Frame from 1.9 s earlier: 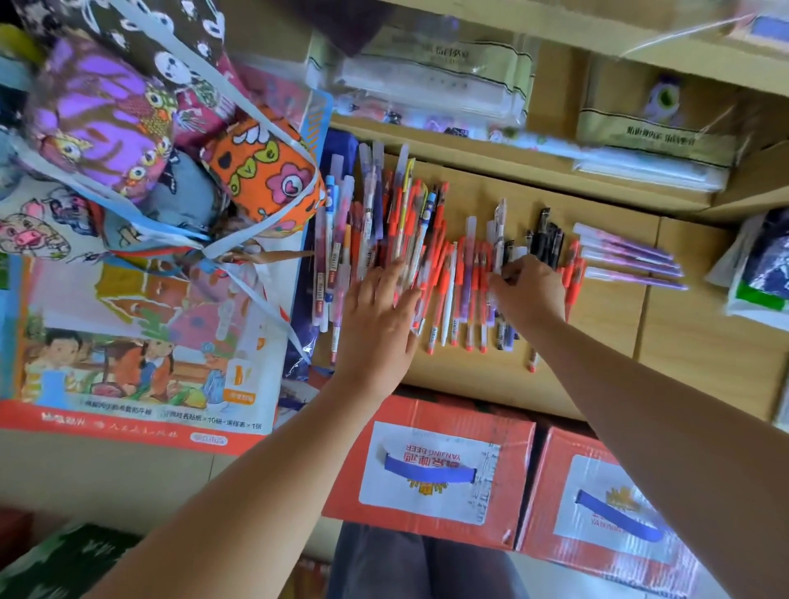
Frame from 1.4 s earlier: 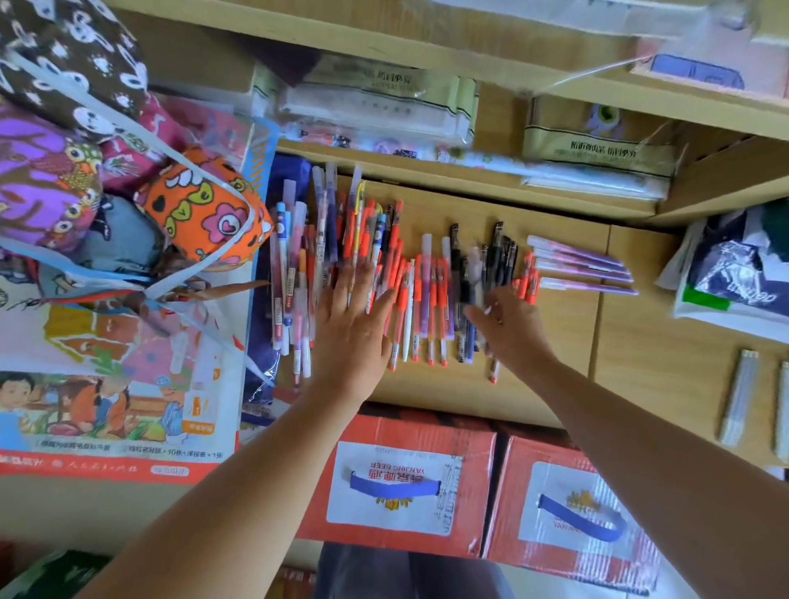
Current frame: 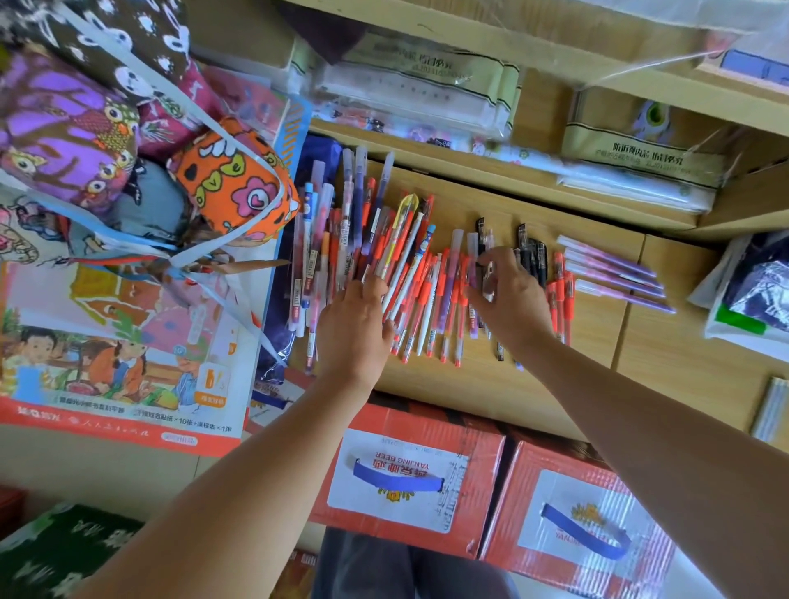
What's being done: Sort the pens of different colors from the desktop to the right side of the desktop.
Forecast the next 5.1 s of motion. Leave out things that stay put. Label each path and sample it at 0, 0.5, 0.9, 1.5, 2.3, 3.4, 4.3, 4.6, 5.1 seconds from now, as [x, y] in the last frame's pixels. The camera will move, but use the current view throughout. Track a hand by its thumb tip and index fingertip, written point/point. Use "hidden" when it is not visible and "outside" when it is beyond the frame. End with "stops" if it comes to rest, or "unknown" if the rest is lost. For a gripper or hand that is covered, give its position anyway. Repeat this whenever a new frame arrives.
pink-purple gradient pen: [450, 279] [450, 279] [459, 272] [416, 284] [436, 306] hidden hidden hidden hidden
pink-purple gradient pen: [472, 282] [472, 282] [472, 282] [472, 282] [480, 302] [598, 310] [589, 295] [589, 294] [620, 298]
left hand: [386, 315]/[379, 289] [388, 310]/[382, 290] [459, 311]/[445, 304] [415, 301]/[416, 309] [438, 319]/[437, 329] [557, 360]/[572, 338] [571, 297]/[593, 244] [578, 294]/[609, 248] [518, 304]/[522, 280]
right hand: [469, 285]/[484, 259] [446, 285]/[465, 232] [464, 252]/[472, 245] [462, 285]/[485, 272] [476, 322]/[478, 321] [635, 337]/[631, 331] [625, 304]/[640, 253] [625, 303]/[644, 254] [572, 291]/[569, 260]

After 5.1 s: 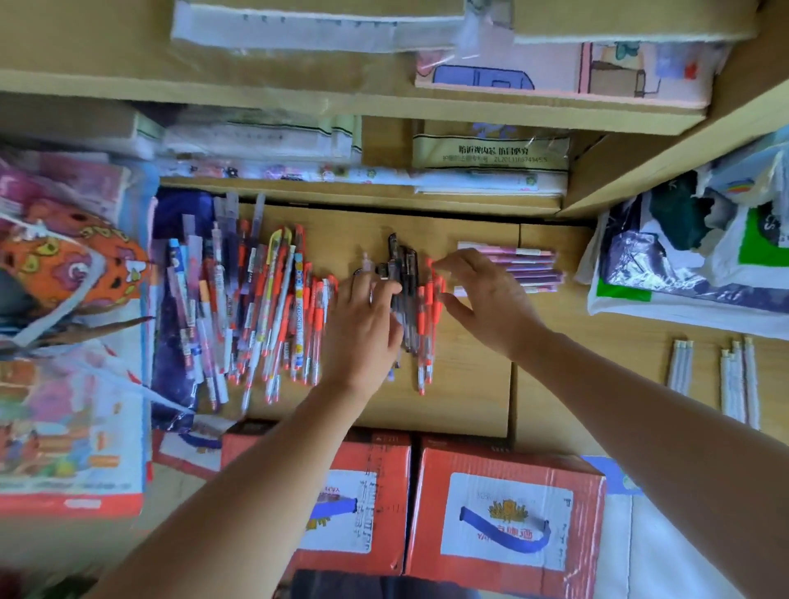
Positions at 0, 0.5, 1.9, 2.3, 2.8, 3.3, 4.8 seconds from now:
blue-violet pen with frosted cap: hidden hidden hidden hidden hidden [261, 255] [321, 278]
left hand: [389, 316]/[391, 292] [259, 385]/[250, 345] [242, 341]/[242, 303] [203, 337]/[227, 310] [220, 340]/[219, 329] [212, 334]/[212, 323] [224, 366]/[224, 384]
right hand: [442, 294]/[437, 264] [321, 339]/[316, 317] [253, 230]/[266, 248] [227, 236]/[246, 258] [232, 250]/[244, 265] [240, 254]/[255, 273] [282, 310]/[300, 332]

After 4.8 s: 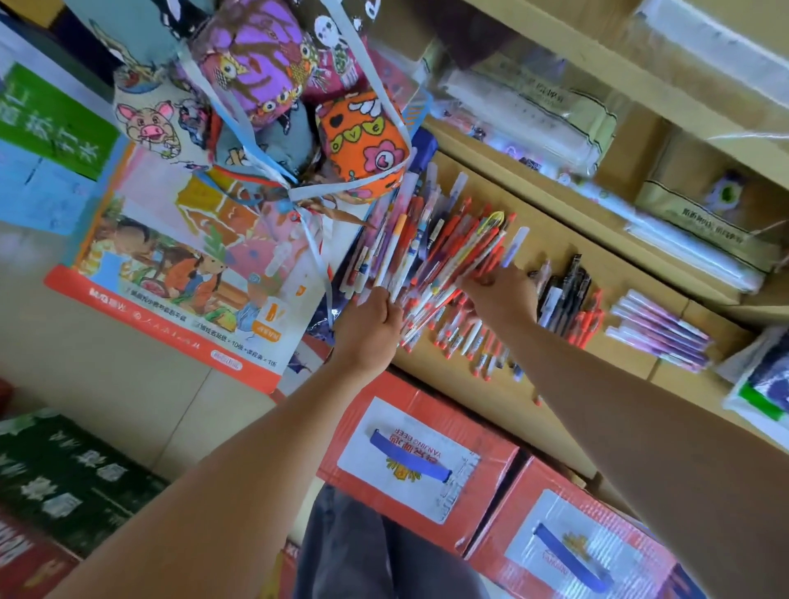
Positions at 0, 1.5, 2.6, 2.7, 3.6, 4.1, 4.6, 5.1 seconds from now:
blue-capped patterned pen: hidden [664, 401] outside outside outside outside hidden hidden
slim white-grey pen: [491, 278] [674, 460] [763, 501] [763, 501] [763, 501] [763, 501] [763, 501] hidden
left hand: [394, 298]/[388, 314] [623, 409]/[627, 429] outside/[787, 545] outside outside [739, 481]/[736, 473] [488, 385]/[503, 341] [424, 330]/[447, 283]
right hand: [461, 273]/[467, 300] [669, 466]/[676, 474] outside outside outside outside [572, 419]/[583, 382] [467, 329]/[476, 280]

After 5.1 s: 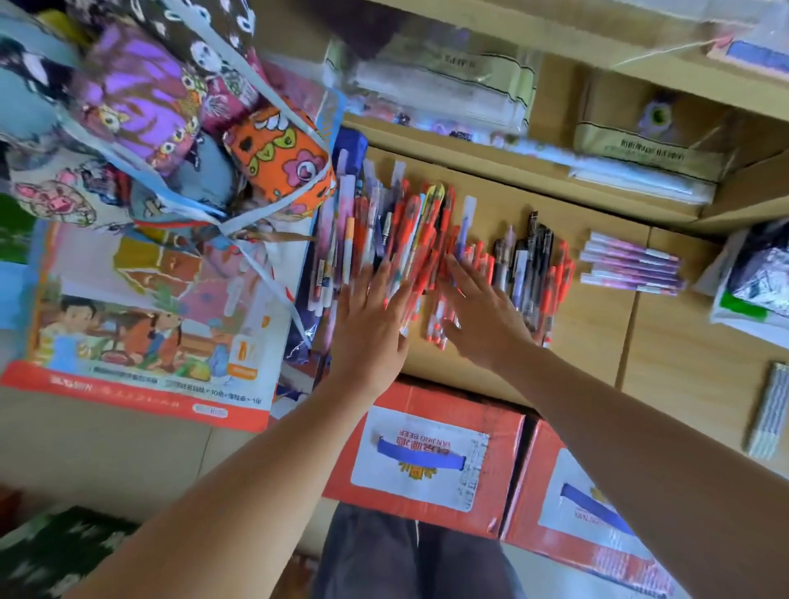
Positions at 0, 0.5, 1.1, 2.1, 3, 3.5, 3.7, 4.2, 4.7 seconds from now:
blue-violet pen with frosted cap: [461, 245] [467, 271] [511, 279] hidden hidden hidden hidden hidden hidden
slim white pen: hidden hidden [467, 294] [483, 290] [361, 286] [382, 292] stops
slim white pen: hidden hidden hidden hidden [383, 338] [383, 338] [383, 338] [383, 338] [413, 319]
left hand: [401, 327]/[411, 274] [416, 325]/[438, 284] [435, 330]/[451, 295] [419, 319]/[426, 304] [362, 317]/[361, 335] [368, 318]/[368, 324] [362, 321]/[360, 318] [369, 318]/[368, 318] [371, 319]/[372, 326]
right hand: [443, 314]/[440, 264] [472, 306]/[450, 288] [500, 292]/[506, 289] [473, 271]/[491, 241] [467, 291]/[437, 270] [458, 304]/[428, 289] [431, 321]/[412, 310] [423, 314]/[445, 306] [427, 302]/[444, 310]

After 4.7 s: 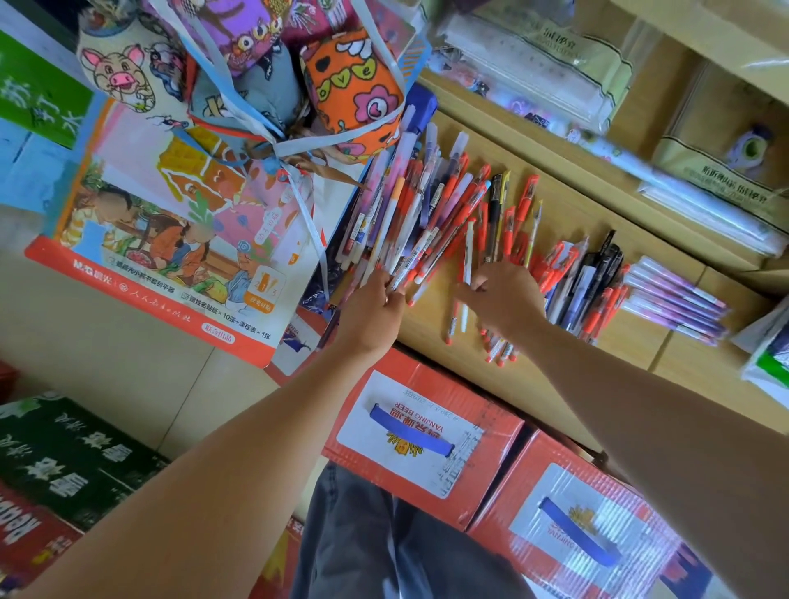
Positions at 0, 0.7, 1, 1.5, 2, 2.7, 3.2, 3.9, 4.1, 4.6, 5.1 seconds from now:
slim white pen: [411, 259] [414, 253] [409, 252] [423, 227] [433, 206] [461, 199] [658, 330] [747, 404] outside outside outside
slim white pen: [467, 274] [429, 246] [434, 236] [444, 201] [460, 164] [491, 169] [775, 357] outside outside outside outside
yellow pen: [499, 219] [499, 219] [499, 219] [499, 219] [499, 219] [544, 210] [690, 404] [713, 423] stops
yellow pen: [531, 237] [531, 237] [531, 237] [527, 253] [521, 207] [558, 218] [698, 426] [707, 453] [737, 444] stops
left hand: [396, 285]/[395, 292] [411, 286]/[416, 299] [418, 266]/[408, 291] [417, 260]/[419, 273] [425, 246]/[425, 262] [444, 244]/[438, 256] [622, 344]/[599, 362] [691, 402]/[694, 423] [738, 445]/[730, 460] [758, 492]/[769, 485] [757, 485]/[756, 466]
right hand: [456, 283]/[470, 296] [502, 290]/[489, 277] [497, 278]/[492, 242] [527, 229]/[537, 235] [515, 195]/[522, 204] [544, 203]/[544, 219] [683, 397]/[681, 406] [718, 435]/[733, 425] [744, 437]/[732, 450] outside outside

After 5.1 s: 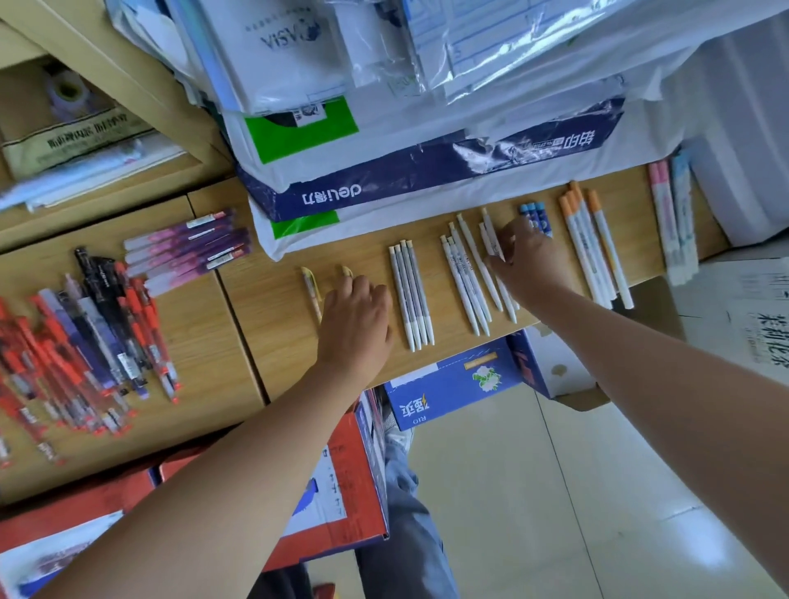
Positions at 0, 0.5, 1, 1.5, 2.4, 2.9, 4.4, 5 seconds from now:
slim white pen: [494, 269] [481, 250] [469, 248] [415, 293] hidden hidden hidden hidden
slim white pen: [501, 259] [490, 243] [478, 241] [419, 287] hidden hidden hidden hidden
clear pinkish retractable pen: hidden hidden hidden [84, 326] [84, 326] [84, 326] [119, 314] [153, 300]
left hand: [386, 317]/[381, 300] [394, 310]/[388, 287] [370, 308]/[369, 288] [170, 397]/[142, 339] [34, 447]/[8, 394] [79, 397]/[64, 343] [100, 409]/[92, 360] [136, 386]/[132, 333]
right hand: [490, 255]/[507, 240] [451, 283]/[496, 236] [454, 264]/[475, 229] [220, 374]/[198, 330] [110, 360]/[102, 326] [96, 342]/[97, 322] [142, 348]/[151, 339] [178, 322]/[187, 322]

